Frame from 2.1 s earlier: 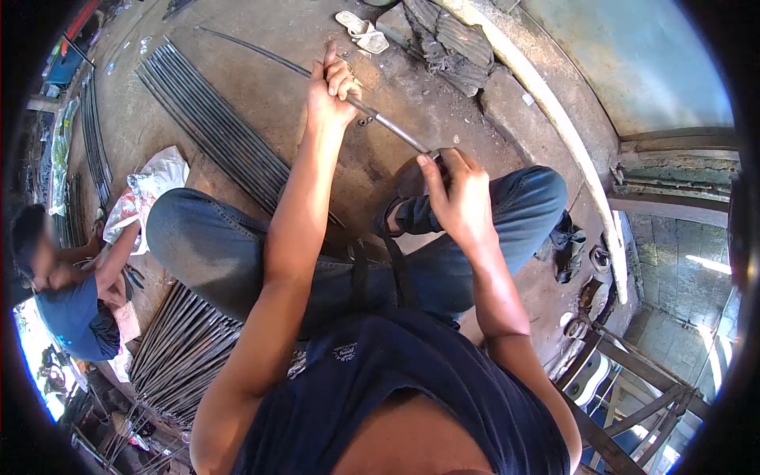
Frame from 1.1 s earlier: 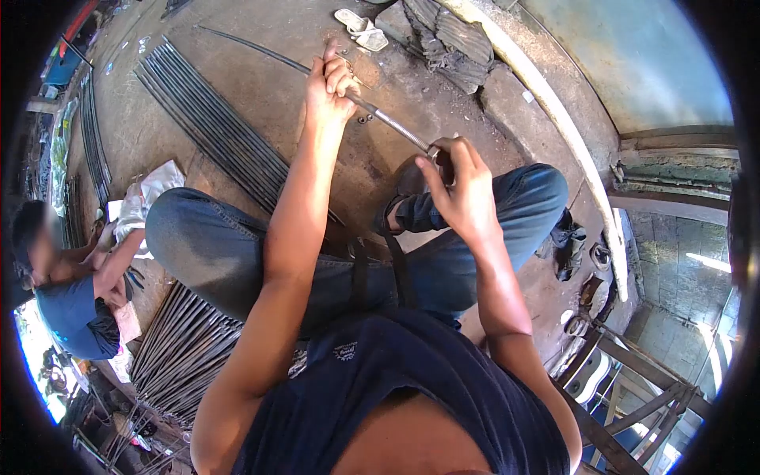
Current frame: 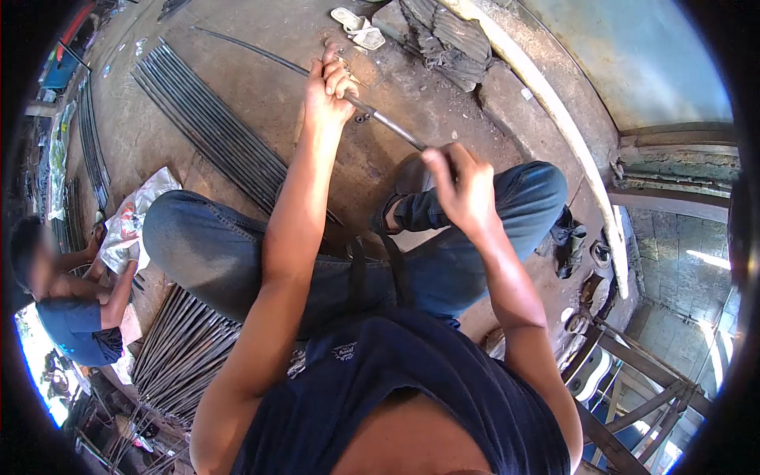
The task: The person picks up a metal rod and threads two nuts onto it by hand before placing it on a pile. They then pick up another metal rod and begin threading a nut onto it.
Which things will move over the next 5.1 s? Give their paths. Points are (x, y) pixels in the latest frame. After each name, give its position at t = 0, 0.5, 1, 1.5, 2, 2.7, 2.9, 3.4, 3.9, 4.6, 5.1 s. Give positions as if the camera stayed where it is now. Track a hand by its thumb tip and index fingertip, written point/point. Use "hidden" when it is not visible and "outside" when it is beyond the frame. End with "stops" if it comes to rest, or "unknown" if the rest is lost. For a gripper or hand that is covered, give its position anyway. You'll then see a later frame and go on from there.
long dark threaded metal rod: (304, 72) (302, 72) (306, 75) (304, 74) (297, 70) (293, 68) stops
silver hex nut: hidden (425, 152) (425, 153) (425, 154) (419, 148) (409, 144) (409, 145) (405, 152) (402, 147) (397, 144) (395, 142)
left hand: (312, 58)/(331, 45) (312, 59)/(331, 47) (316, 63)/(338, 51) (313, 60)/(334, 50) (308, 55)/(326, 40) (303, 55)/(318, 41) (308, 54)/(322, 39) (305, 60)/(323, 48) (304, 56)/(319, 42) stops
right hand: (434, 159)/(440, 152) (419, 169)/(429, 148) (426, 161)/(435, 151) (421, 183)/(426, 163) (434, 203)/(432, 161) (427, 234)/(412, 203) (425, 195)/(424, 141) (432, 210)/(414, 137) (432, 193)/(430, 150) (435, 188)/(421, 137) (434, 205)/(412, 160)

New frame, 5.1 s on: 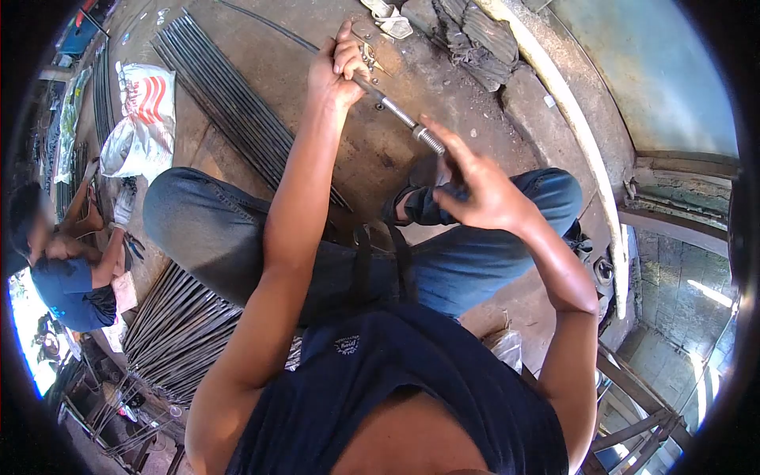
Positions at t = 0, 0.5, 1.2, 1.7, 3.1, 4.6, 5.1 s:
silver hex nut: (419, 131) (412, 126) (407, 124) (405, 118) (395, 137) (400, 118) (400, 119)
left hand: (330, 35)/(349, 21) (328, 36)/(347, 22) (327, 35)/(346, 21) (323, 37)/(343, 21) (325, 46)/(342, 36) (323, 40)/(343, 30) (326, 41)/(345, 31)
right hand: (452, 200)/(434, 151) (453, 230)/(433, 205) (447, 202)/(422, 165) (449, 206)/(423, 179) (388, 129)/(383, 116) (434, 160)/(444, 153) (428, 158)/(441, 153)

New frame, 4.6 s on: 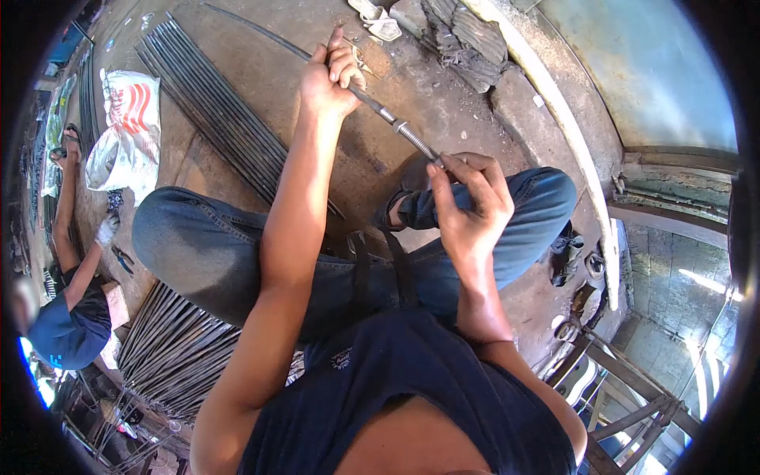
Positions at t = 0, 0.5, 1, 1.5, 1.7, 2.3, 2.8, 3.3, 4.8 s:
silver hex nut: (441, 163) (439, 165) (441, 163) (442, 163) (441, 163) (441, 164) (442, 164) (437, 162) (428, 154)
right hand: (440, 170)/(450, 163) (433, 168)/(446, 163) (433, 171)/(449, 157) (434, 172)/(451, 159) (433, 175)/(446, 160) (438, 165)/(454, 166) (444, 169)/(454, 161) (436, 171)/(449, 159) (426, 171)/(452, 136)

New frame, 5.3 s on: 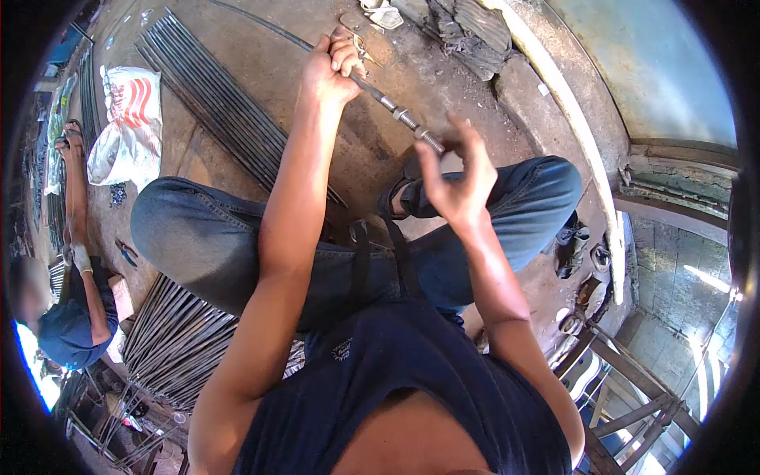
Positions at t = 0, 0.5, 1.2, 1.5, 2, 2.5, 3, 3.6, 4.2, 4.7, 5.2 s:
long dark threaded metal rod: (311, 49) (312, 49) (313, 50) (312, 49) (311, 50) (311, 50) (290, 50) (187, 147) (98, 239) (92, 268) (102, 333)
silver hex nut: (399, 113) (399, 113) (401, 115) (400, 114) (401, 115) (401, 115) (377, 120) (234, 254) (111, 339) (106, 395) outside
silver hex nut: (420, 132) (416, 126) (408, 122) (405, 120) (405, 120) (405, 120) (382, 125) (237, 261) (112, 343) (107, 399) outside
left hand: (323, 34)/(342, 28) (324, 36)/(344, 31) (324, 36)/(341, 34) (324, 37)/(344, 31) (323, 37)/(343, 32) (324, 39)/(342, 34) (307, 40)/(324, 34) (203, 155)/(213, 160) (102, 268)/(95, 258) (95, 323)/(81, 304) (106, 410)/(90, 393)
right hand: (417, 148)/(446, 117) (414, 144)/(439, 109) (405, 136)/(435, 96) (404, 137)/(427, 98) (401, 133)/(421, 105) (400, 130)/(413, 113) (439, 84)/(428, 91) (244, 95)/(244, 83) (180, 165)/(177, 152) (147, 151)/(119, 128) (165, 142)/(157, 127)

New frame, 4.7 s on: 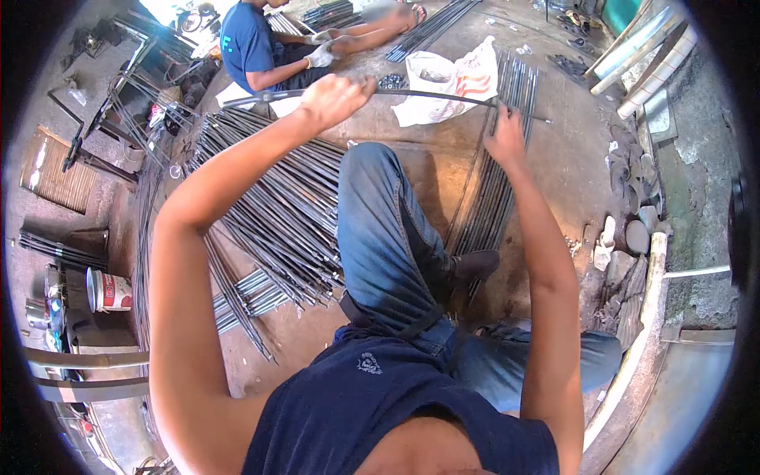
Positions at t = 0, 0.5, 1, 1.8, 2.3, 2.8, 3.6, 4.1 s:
long dark threaded metal rod: (394, 91) (329, 98) (405, 121) (434, 132) (288, 167) (279, 204) (258, 193) (242, 192)
silver hex nut: (268, 96) (174, 100) hidden hidden hidden hidden hidden hidden
silver hex nut: (264, 97) (169, 100) hidden hidden hidden hidden hidden hidden
left hand: (353, 95)/(368, 79) (269, 97)/(292, 79) (244, 106)/(257, 73) (235, 143)/(242, 127) (229, 168)/(264, 141) (251, 178)/(266, 160) (256, 190)/(282, 184) (281, 207)/(293, 205)
right hand: (487, 133)/(500, 104) (486, 141)/(493, 130) (552, 172)/(554, 162) (476, 163)/(495, 149) (423, 217)/(450, 215) (431, 295)/(436, 272) (352, 250)/(366, 257) (286, 213)/(299, 215)

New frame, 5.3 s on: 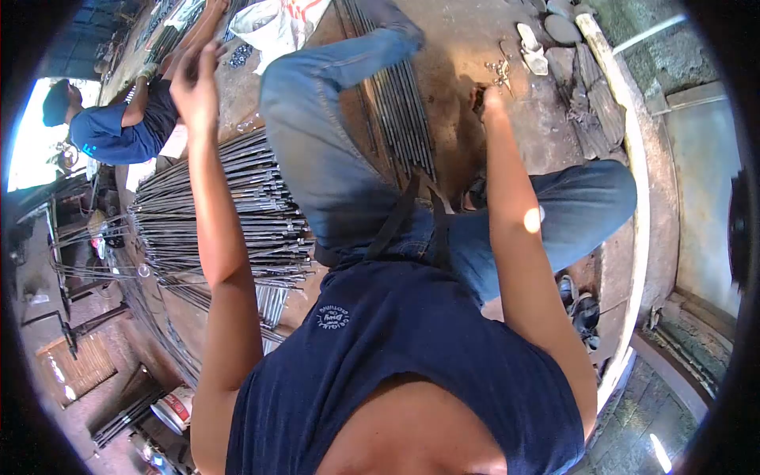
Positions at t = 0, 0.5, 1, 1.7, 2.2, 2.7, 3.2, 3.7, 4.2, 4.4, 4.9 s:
long dark threaded metal rod: hidden hidden (405, 73) (431, 39) (415, 39) (434, 10) (443, 18) (448, 20) (451, 25) (452, 27) (453, 31)
silver hex nut: hidden hidden hidden hidden hidden (497, 60) (500, 87) (501, 86) (504, 92) stops
left hand: (212, 47)/(211, 42) (397, 62)/(394, 62) (404, 67)/(399, 68) (425, 39)/(440, 58) (412, 40)/(427, 42) (428, 6)/outside (439, 15)/(451, 4) (441, 17)/(458, 5) (443, 21)/(459, 10) (444, 23)/(460, 13) (446, 27)/(462, 19)
right hand: (482, 83)/(475, 85) (423, 131)/(429, 131) (423, 132)/(433, 133) (454, 86)/(451, 92) (493, 115)/(502, 108) (501, 64)/(500, 61) (497, 98)/(506, 84) (497, 95)/(507, 83) (498, 97)/(510, 96) stops

